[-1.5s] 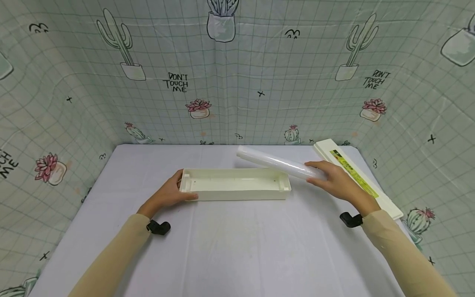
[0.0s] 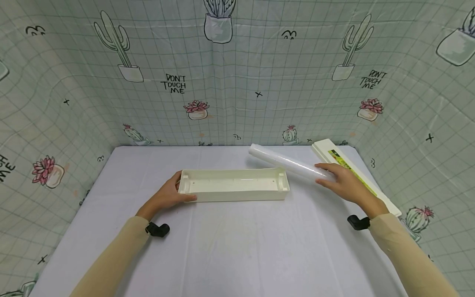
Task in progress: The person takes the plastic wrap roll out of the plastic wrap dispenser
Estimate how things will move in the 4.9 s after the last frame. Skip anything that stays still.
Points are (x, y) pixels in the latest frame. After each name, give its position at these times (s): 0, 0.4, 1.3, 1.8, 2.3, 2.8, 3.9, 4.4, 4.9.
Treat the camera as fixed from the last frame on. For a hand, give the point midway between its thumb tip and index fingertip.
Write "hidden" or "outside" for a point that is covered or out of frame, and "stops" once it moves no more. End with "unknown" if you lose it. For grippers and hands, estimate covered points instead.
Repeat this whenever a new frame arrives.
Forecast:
white plastic wrap roll: (292, 163) (295, 164) (299, 167) (303, 169) (306, 170) (308, 171) stops
right hand: (316, 173) (318, 174) (321, 176) (324, 178) (327, 180) (329, 181) (332, 183) stops

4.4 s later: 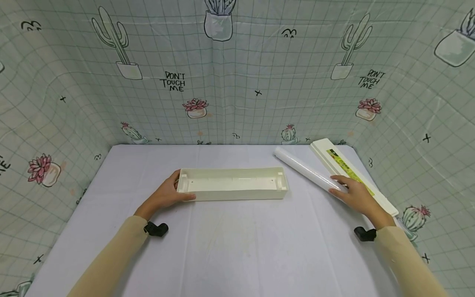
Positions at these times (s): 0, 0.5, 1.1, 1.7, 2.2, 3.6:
left hand: (194, 181) (194, 181) (194, 181) (194, 181) (194, 181) (170, 193)

